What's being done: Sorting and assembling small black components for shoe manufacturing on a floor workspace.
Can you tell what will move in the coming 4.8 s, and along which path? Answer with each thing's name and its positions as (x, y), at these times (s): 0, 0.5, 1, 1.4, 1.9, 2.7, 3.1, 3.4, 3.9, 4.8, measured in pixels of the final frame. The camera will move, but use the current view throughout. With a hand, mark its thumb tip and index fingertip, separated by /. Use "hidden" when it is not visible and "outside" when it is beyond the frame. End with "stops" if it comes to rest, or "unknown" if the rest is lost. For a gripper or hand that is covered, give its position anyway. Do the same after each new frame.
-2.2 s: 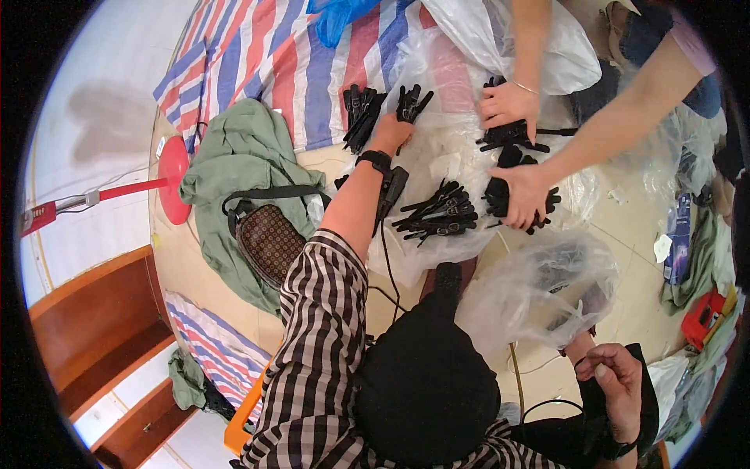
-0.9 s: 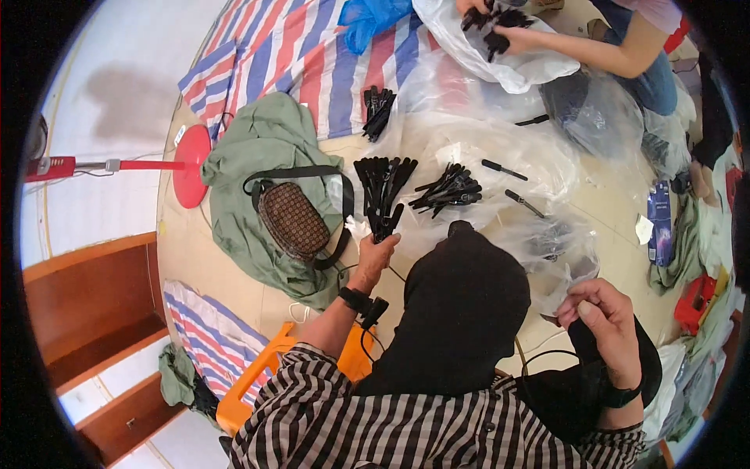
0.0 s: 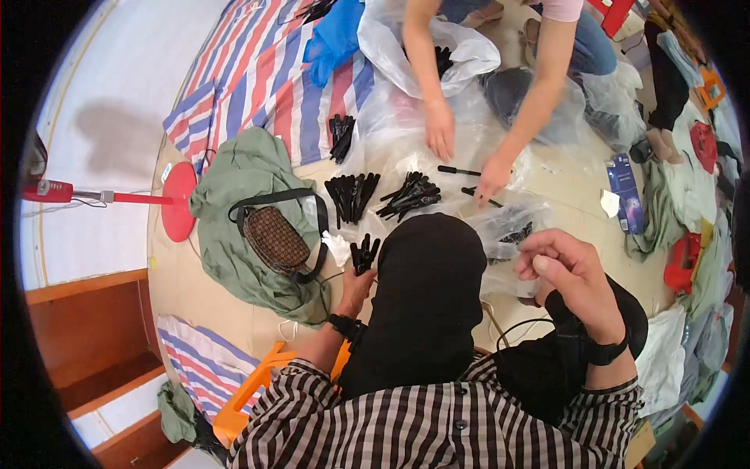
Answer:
bunch of black buckled straps: (364, 254) (359, 259) (352, 262) (353, 264) (348, 259) (345, 249) (330, 256) (325, 260) (331, 252) (318, 226)
left hand: (373, 267)/(369, 273) (366, 271)/(361, 273) (368, 275)/(361, 278) (371, 274)/(366, 279) (367, 270)/(364, 275) (362, 260)/(358, 263) (352, 264)/(348, 267) (348, 267)/(345, 271) (352, 263)/(350, 267) (342, 230)/(338, 231)
right hand: (539, 260)/(525, 251) (560, 240)/(543, 231) (553, 236)/(538, 229) (554, 236)/(539, 229) (552, 232)/(537, 227) (542, 232)/(529, 229) (538, 232)/(527, 228) (536, 234)/(524, 230) unknown

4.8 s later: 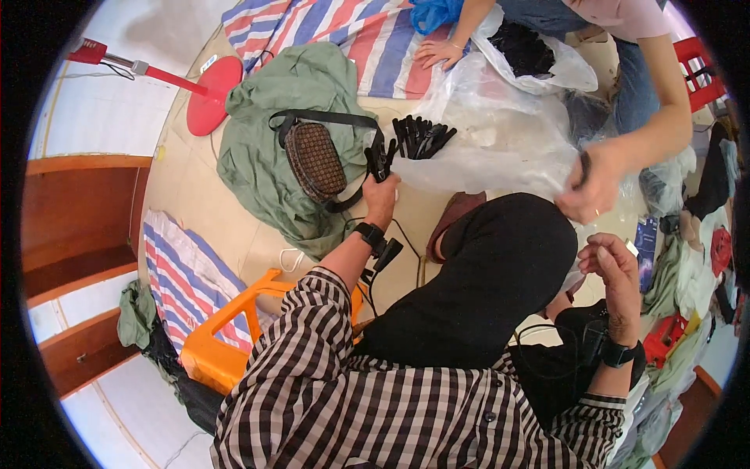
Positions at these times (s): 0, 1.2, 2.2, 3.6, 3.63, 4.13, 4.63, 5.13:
bunch of black buckled straps: (380, 161) (450, 204) (417, 170) (465, 149) stops
clear plastic bag of metal buckles: (576, 256) (576, 256) (576, 256) (576, 256) (576, 256) (552, 249) (507, 278) (536, 244)
left hand: (396, 175)/(390, 175) (455, 220)/(450, 213) (419, 190)/(414, 190) (445, 138)/(447, 130) (453, 137)/(456, 130) (640, 209)/(644, 197) (614, 301)/(618, 300) (616, 218)/(617, 217)
right hand: (602, 248)/(590, 241) (596, 252)/(586, 246) (595, 255)/(584, 247) (568, 252)/(558, 245) (570, 253)/(561, 246) (537, 264)/(534, 263) (518, 265)/(518, 266) (549, 260)/(548, 260)

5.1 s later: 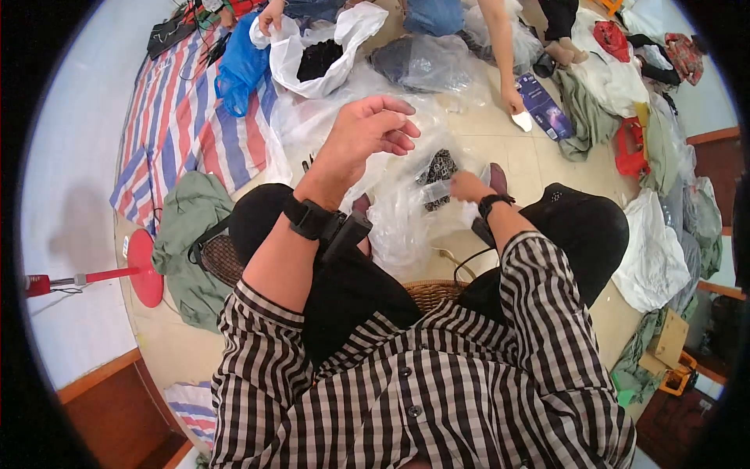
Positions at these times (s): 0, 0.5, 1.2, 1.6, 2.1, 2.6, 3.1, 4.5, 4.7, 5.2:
clear plastic bag of black straps: (424, 66) (424, 66) (424, 66) (416, 62) (409, 57) (429, 85) (434, 65) (494, 122) (489, 133) (411, 238)
left hand: (399, 115)/(408, 112) (355, 92)/(364, 89) (348, 104)/(362, 97) (370, 104)/(381, 103) (354, 94)/(365, 91) (338, 82)/(347, 77) (319, 80)/(328, 74) (371, 95)/(379, 92) (368, 93)/(377, 89) (392, 138)/(405, 134)
right hand: (451, 189)/(453, 190) (409, 174)/(408, 177) (467, 93)/(497, 100) (450, 73)/(452, 80) (418, 55)/(422, 62) (451, 3)/(446, 10) outside (594, 39)/(575, 43) (600, 58)/(578, 52) (435, 261)/(433, 267)

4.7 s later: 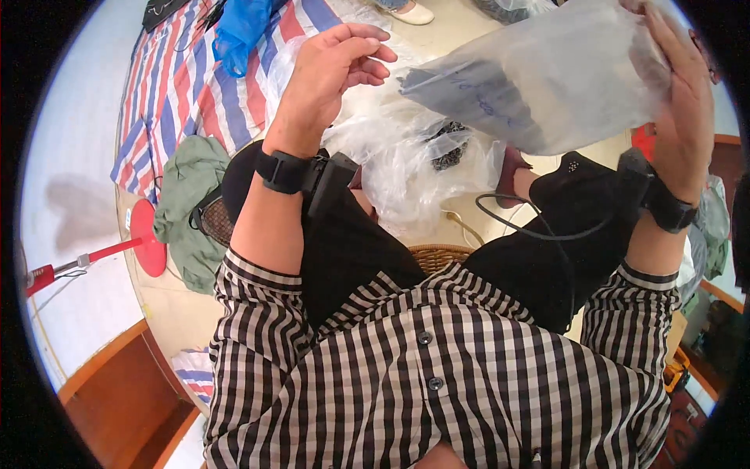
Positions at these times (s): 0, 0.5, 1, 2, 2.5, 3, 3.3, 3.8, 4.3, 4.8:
clear plastic bag of metal buckles: (441, 148) (441, 148) (441, 148) (448, 142) (450, 105) stops
clear plastic bag of black straps: (516, 84) (416, 215) (426, 205) (418, 180) (415, 162) (419, 156) (417, 173) (415, 170) (435, 160) (420, 180)
left hand: (376, 39)/(387, 36) (402, 87)/(416, 83) (448, 204)/(453, 177) (458, 278)/(469, 262) (462, 242)/(471, 234) (371, 89)/(384, 89) (379, 90)/(391, 86) (391, 102)/(396, 93) (419, 163)/(425, 156) (420, 139)/(426, 129)
right hand: (642, 24)/(617, 14) (446, 225)/(442, 232) (413, 289)/(422, 267) (482, 101)/(483, 107) (476, 56)/(481, 49) (451, 22)/(447, 36) (409, 166)/(400, 162) (425, 189)/(423, 185) (424, 173)/(419, 170) (438, 165)/(436, 168)

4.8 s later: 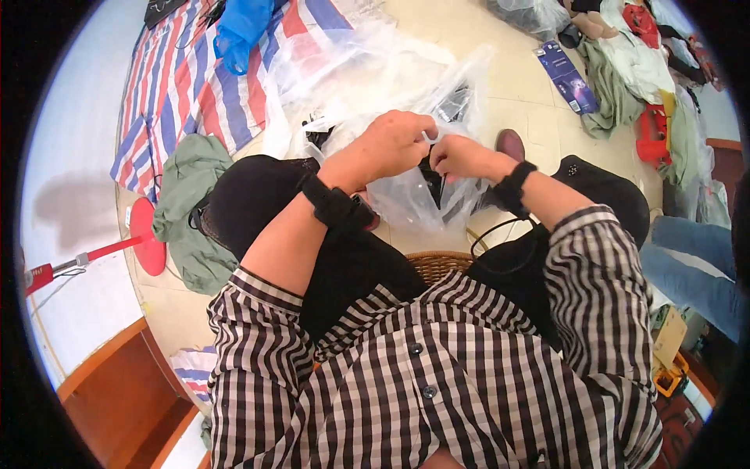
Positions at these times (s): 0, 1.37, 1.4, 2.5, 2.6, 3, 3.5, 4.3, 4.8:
single black strap: (442, 185) (367, 47) (358, 49) (407, 74) (408, 75) (410, 73) (375, 58) (444, 88) (428, 79)
left hand: (425, 144)/(432, 134) (368, 62)/(383, 61) (364, 59)/(380, 58) (402, 79)/(417, 85) (403, 80)/(419, 86) (409, 78)/(423, 82) (397, 70)/(407, 70) (449, 105)/(451, 106) (437, 93)/(436, 96)
right hand: (442, 170)/(440, 172) (420, 73)/(406, 70) (433, 64)/(422, 65) (447, 120)/(451, 115) (449, 128)/(455, 122) (457, 118)/(456, 115) (443, 53)/(434, 51) (468, 100)/(473, 100) (458, 86)/(457, 89)

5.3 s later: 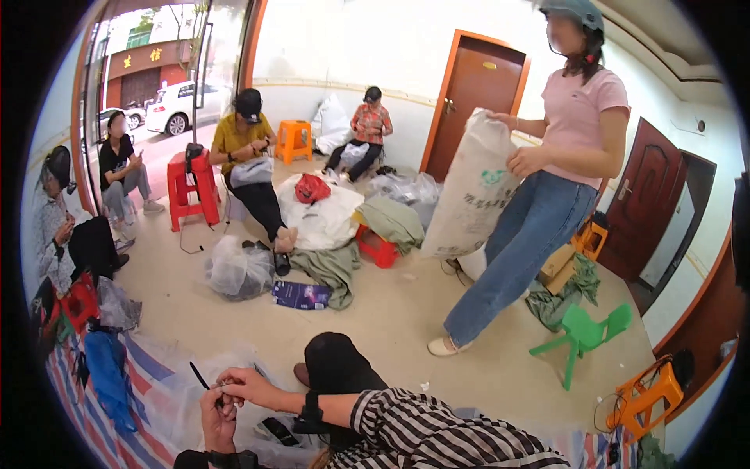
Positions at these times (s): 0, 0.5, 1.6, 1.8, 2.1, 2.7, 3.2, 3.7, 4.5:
single black strap: (206, 386) (218, 386) (201, 386) (199, 386) (198, 386) (199, 384) (216, 382) (228, 381) (224, 381)
small metal buckle: hidden hidden (222, 381) (224, 380) (224, 382) (224, 383) (225, 363) (223, 352) (226, 359)
left hand: (215, 390)/(217, 391) (227, 388)/(232, 390) (218, 386)/(219, 384) (216, 387)/(218, 383) (215, 390)/(218, 386) (214, 386)/(220, 387) (221, 388)/(224, 379) (224, 388)/(240, 388) (221, 386)/(227, 386)
right hand: (223, 389)/(217, 386) (238, 394)/(236, 389) (229, 384)/(219, 381) (228, 384)/(218, 379) (229, 385)/(217, 381) (229, 386)/(217, 379) (229, 366)/(219, 359) (227, 353)/(219, 348) (229, 357)/(222, 356)

